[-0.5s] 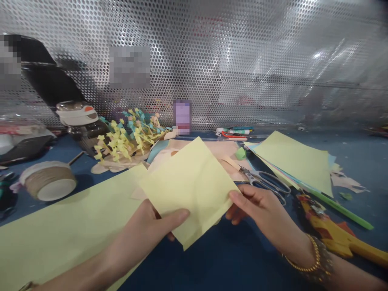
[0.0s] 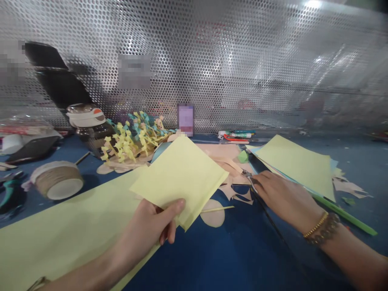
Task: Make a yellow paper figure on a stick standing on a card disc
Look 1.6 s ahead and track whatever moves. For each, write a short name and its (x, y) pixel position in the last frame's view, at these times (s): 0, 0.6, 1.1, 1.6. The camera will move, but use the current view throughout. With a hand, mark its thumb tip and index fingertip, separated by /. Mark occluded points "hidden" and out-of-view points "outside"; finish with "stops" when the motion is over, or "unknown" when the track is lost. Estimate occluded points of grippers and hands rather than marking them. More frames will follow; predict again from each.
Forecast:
yellow paper square: (179, 179) (176, 174) (167, 178) (162, 177)
silver scissors: (250, 178) (254, 170) (246, 172) (241, 187)
left hand: (187, 200)/(171, 240) (181, 195)/(158, 229) (183, 196)/(179, 226) (183, 191)/(179, 216)
right hand: (257, 184)/(254, 183) (260, 177)/(272, 187) (248, 180)/(246, 193) (263, 211)/(229, 198)

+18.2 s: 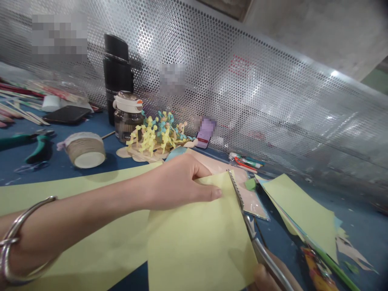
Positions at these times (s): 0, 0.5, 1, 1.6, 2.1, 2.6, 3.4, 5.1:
yellow paper square: (199, 238) (163, 224) (153, 198) stops
silver scissors: hidden hidden (241, 240) (258, 207) (262, 211) stops
narrow yellow paper strip: hidden hidden (217, 196) (212, 198) (217, 215) (196, 179) (200, 185) (199, 188)
thin yellow stick: hidden (221, 229) (221, 229) (221, 229) (221, 229) (218, 223) (211, 230) (210, 236)
left hand: (221, 194)/(194, 195) (193, 179)/(181, 185) (224, 210)/(219, 217) (216, 191)/(211, 203) (231, 223)/(232, 227) (208, 186)/(202, 178) (212, 195)/(204, 180) (209, 201)/(208, 195)

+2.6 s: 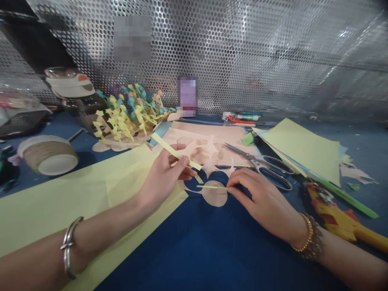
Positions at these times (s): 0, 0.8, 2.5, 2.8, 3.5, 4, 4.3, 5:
narrow yellow paper strip: (176, 152) (183, 157) (182, 161) (174, 162) (195, 199) (210, 184) (196, 163) (194, 165)
thin yellow stick: (214, 187) (206, 196) (204, 202) stops
yellow glue gun: (333, 217) (333, 217) hidden (292, 178) (249, 175) (256, 175) (256, 178) (255, 184)
left hand: (191, 155)/(185, 148) (196, 164)/(188, 150) (195, 170)/(194, 164) (196, 168)/(192, 162) (172, 144)/(185, 147) (212, 184)/(212, 190) (198, 166)/(196, 166) (197, 167)/(196, 169)
right hand: (231, 187)/(230, 189) (220, 190)/(217, 182) unknown

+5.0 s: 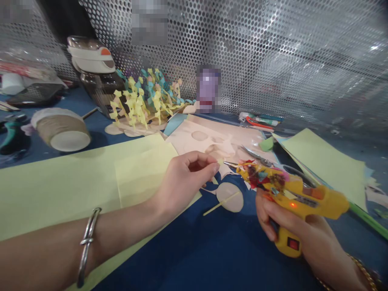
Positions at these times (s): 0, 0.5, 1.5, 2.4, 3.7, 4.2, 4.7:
yellow glue gun: (296, 196) (293, 196) (291, 195) (292, 198) hidden (375, 239) outside
right hand: (260, 199)/(268, 225) (258, 199)/(273, 234) (258, 200)/(274, 235) (256, 203)/(272, 232) unknown

